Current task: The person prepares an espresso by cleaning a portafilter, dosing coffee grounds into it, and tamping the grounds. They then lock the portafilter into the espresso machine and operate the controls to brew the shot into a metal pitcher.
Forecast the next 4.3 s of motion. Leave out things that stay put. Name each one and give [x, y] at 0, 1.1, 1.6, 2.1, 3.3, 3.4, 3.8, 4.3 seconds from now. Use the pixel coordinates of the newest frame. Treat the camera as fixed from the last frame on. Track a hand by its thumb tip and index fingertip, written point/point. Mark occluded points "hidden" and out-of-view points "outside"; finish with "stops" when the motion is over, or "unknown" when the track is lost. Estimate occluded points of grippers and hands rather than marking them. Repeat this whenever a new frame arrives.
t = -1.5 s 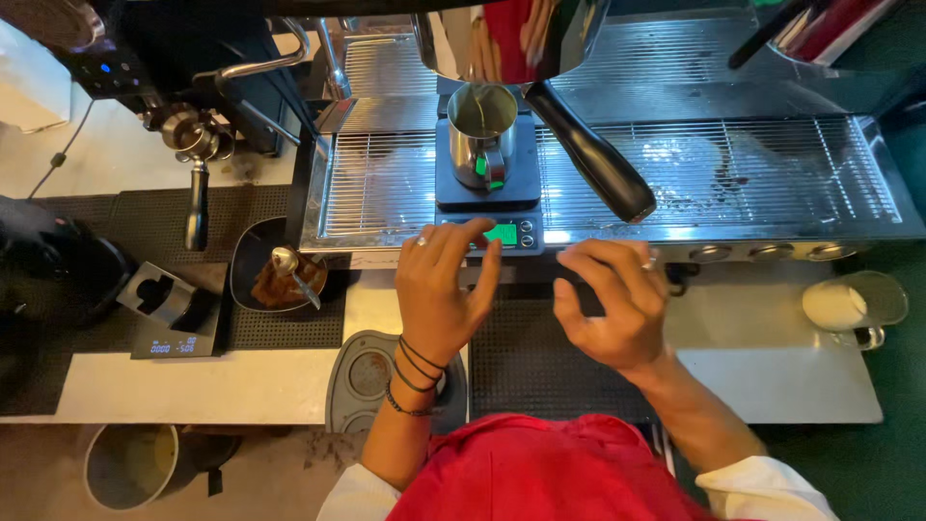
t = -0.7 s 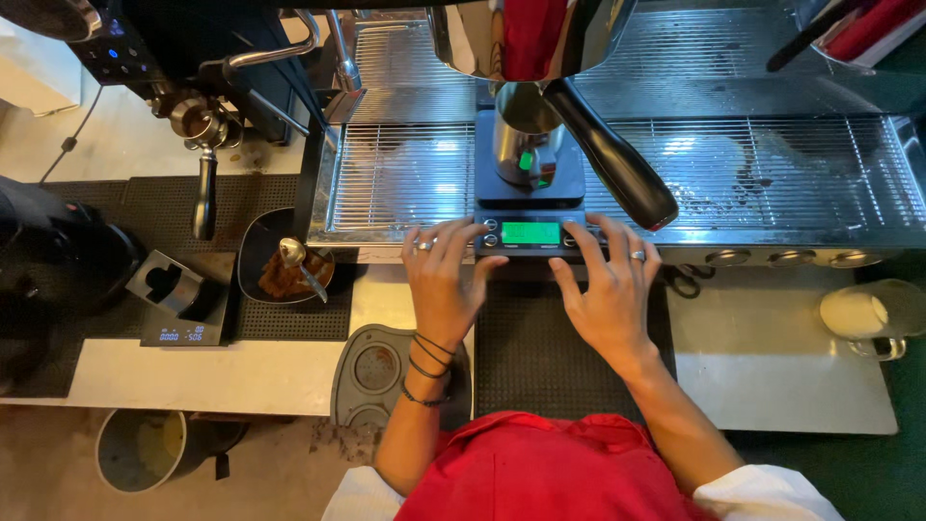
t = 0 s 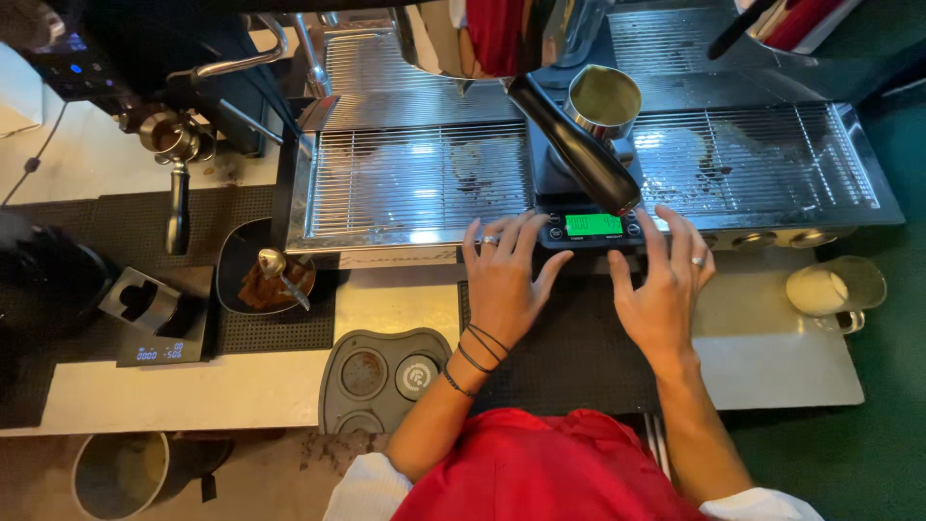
small steel pitcher: [600, 110] [588, 127] [588, 127] [588, 127] hidden hidden hidden hidden
spouted portafilter with black handle: [550, 122] [427, 104] [440, 117] [463, 216] [155, 490] [122, 491] [146, 484] [178, 480]
left hand: [570, 254]/[544, 217] [423, 284]/[406, 261] [329, 291]/[318, 276] [375, 320]/[368, 300] outside outside outside [198, 509]/[201, 507]
right hand: [613, 252]/[636, 214] [393, 103]/[405, 105] [383, 118]/[406, 123] [425, 227]/[437, 226] outside/[155, 512] outside/[117, 500] [168, 500]/[145, 475] [204, 501]/[191, 478]

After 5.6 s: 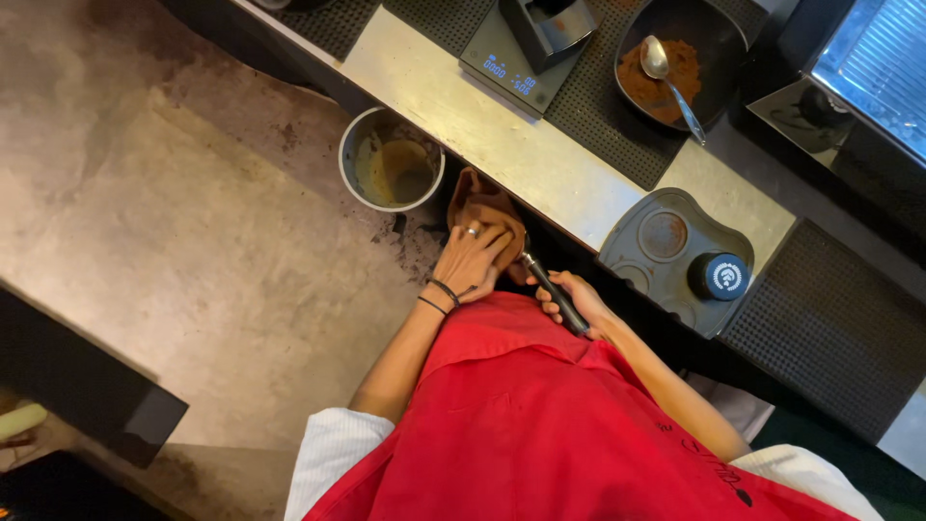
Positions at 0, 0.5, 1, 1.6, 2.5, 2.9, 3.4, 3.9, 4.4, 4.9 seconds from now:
spouted portafilter with black handle: [538, 272] [526, 269] [529, 272] [527, 266] [526, 269] [520, 266] [535, 276] [528, 269] [541, 263] [531, 273]
brown cleaning cloth: [486, 217] [475, 224] [467, 235] [476, 229] [476, 227] [486, 244] [456, 232] [472, 228] [487, 250] [470, 237]
left hand: [489, 263]/[510, 236] [492, 270]/[492, 270] [464, 262]/[455, 258] [503, 266]/[493, 260] [492, 272]/[491, 233] [498, 234]/[488, 252] [446, 244]/[448, 250] [473, 236]/[472, 243] [491, 253]/[490, 275] [473, 236]/[465, 264]
right hand: [549, 276]/[534, 278] [532, 276]/[519, 281] [537, 278]/[524, 283] [531, 277]/[522, 281] [531, 271]/[517, 275] [520, 277]/[508, 283] [545, 279]/[526, 288] [536, 276]/[516, 279] [554, 268]/[530, 275] [540, 280]/[522, 285]

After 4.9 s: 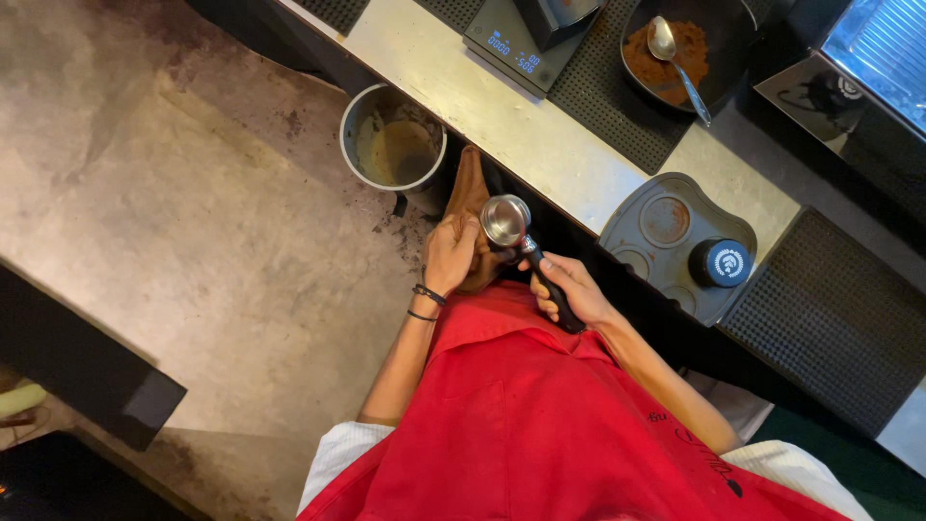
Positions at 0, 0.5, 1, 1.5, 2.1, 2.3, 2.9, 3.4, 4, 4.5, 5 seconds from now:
spouted portafilter with black handle: [531, 256] [528, 263] [545, 248] [540, 243] [537, 247] [537, 249] [541, 248] [536, 251] [534, 255] [706, 222] outside
brown cleaning cloth: [470, 217] [463, 212] [474, 208] [471, 203] [471, 194] [468, 191] [463, 196] [477, 201] [470, 219] [494, 172] [494, 172]
left hand: [474, 218]/[465, 247] [448, 200]/[453, 226] [479, 223]/[479, 232] [480, 229]/[493, 218] [489, 228]/[489, 223] [482, 223]/[481, 217] [467, 216]/[469, 212] [481, 256]/[495, 219] [453, 224]/[434, 223] [633, 185]/[629, 191] [862, 175]/[864, 170]
right hand: [541, 263]/[522, 268] [540, 269]/[522, 278] [559, 253]/[535, 261] [552, 250]/[528, 255] [546, 252]/[525, 259] [547, 255]/[529, 264] [555, 248]/[536, 267] [542, 256]/[526, 264] [542, 262]/[530, 269] [693, 254]/[681, 240] outside

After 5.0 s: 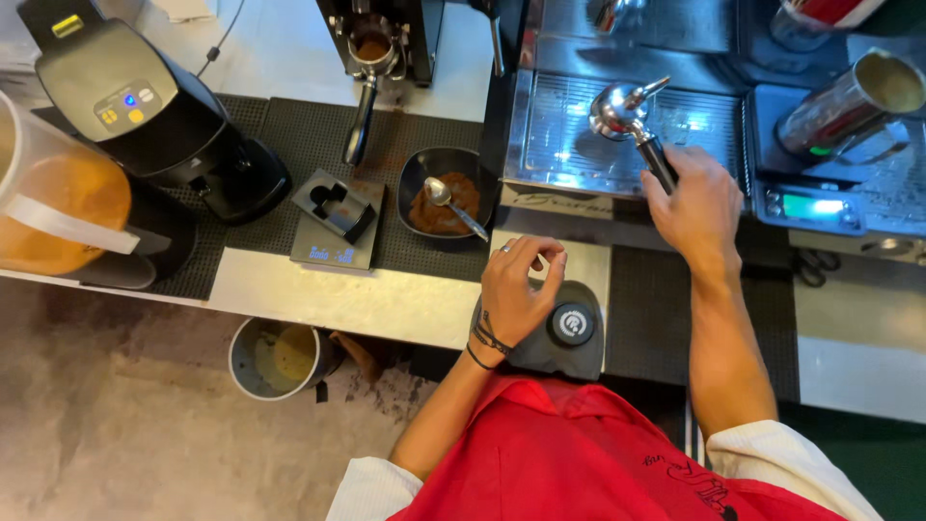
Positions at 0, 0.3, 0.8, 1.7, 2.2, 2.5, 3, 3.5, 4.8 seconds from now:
spouted portafilter with black handle: [647, 142] [634, 132] [628, 127] stops
black-handled portafilter with fresh grounds: [368, 87] [368, 87] [368, 87] [388, 87] [360, 156] [353, 204] [344, 221] stops
metal spoon: [454, 207] [454, 207] [454, 207] [454, 207] [454, 207] [454, 207] [454, 207] [454, 207] [480, 214]
left hand: [564, 254]/[562, 252] [572, 243]/[571, 245] [512, 243]/[515, 248] [299, 251]/[299, 251] [318, 250]/[316, 250] [315, 256]/[314, 255] [307, 260]/[310, 262] [314, 257]/[322, 260] [347, 262]/[352, 267]
right hand: [644, 178]/[660, 157] [633, 164]/[649, 139] [645, 147]/[657, 120] [373, 109]/[380, 112] [377, 190]/[371, 187] [375, 234]/[366, 226] [370, 244]/[377, 226] [459, 236]/[467, 214] [493, 227]/[484, 218]

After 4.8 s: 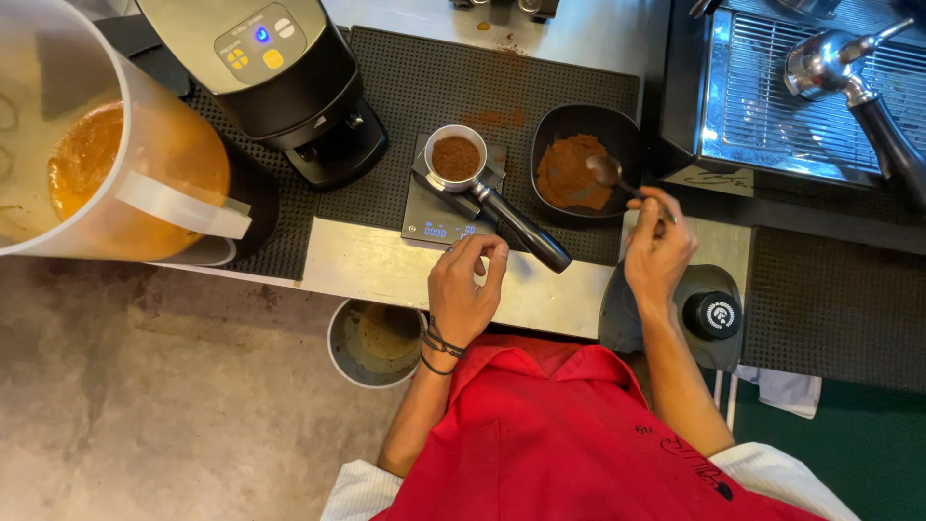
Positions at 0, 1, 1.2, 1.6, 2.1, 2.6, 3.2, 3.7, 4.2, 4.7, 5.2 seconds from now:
metal spoon: [625, 187] [508, 150] [511, 154] [522, 153] [511, 147] [547, 131] [600, 181] [588, 178] stops
left hand: [503, 248]/[504, 252] [455, 233]/[458, 236] [440, 233]/[444, 237] [450, 222]/[453, 226] [446, 220]/[451, 225] [443, 217]/[450, 221] [473, 206]/[476, 209] [474, 182]/[479, 186] [504, 93]/[501, 74] [497, 81]/[494, 70] [505, 81]/[502, 70]
right hand: [652, 205]/[640, 194] [538, 153]/[526, 153] [544, 172]/[527, 164] [555, 165]/[540, 158] [541, 143]/[523, 146] [601, 121]/[582, 121] [617, 199]/[602, 186] [574, 238]/[582, 200] [526, 7]/outside outside outside

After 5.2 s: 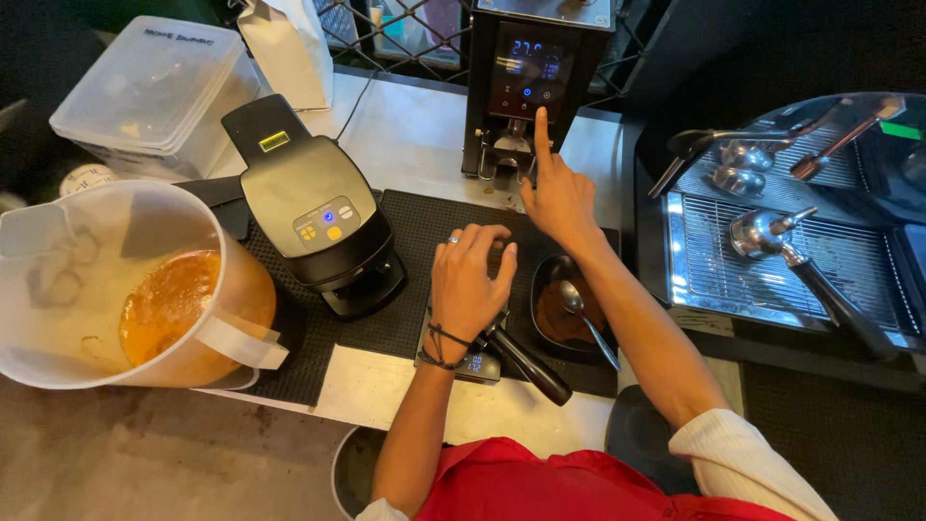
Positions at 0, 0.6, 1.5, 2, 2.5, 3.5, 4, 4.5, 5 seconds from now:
black-handled portafilter with fresh grounds: [505, 343] [505, 343] [505, 343] [505, 343] [505, 343] [505, 343] [505, 343] [507, 341] [651, 502]
left hand: [512, 247]/[510, 238] [513, 251]/[510, 242] [507, 254]/[507, 247] [512, 254]/[511, 247] [513, 255]/[511, 247] [508, 258]/[507, 250] [487, 328]/[485, 319] [519, 423]/[515, 416] outside
right hand: [528, 183]/[540, 112] [527, 181]/[539, 112] [534, 171]/[545, 111] [533, 170]/[545, 113] [531, 173]/[545, 113] [516, 166]/[527, 107] [522, 310]/[518, 294] [510, 367]/[529, 381] outside

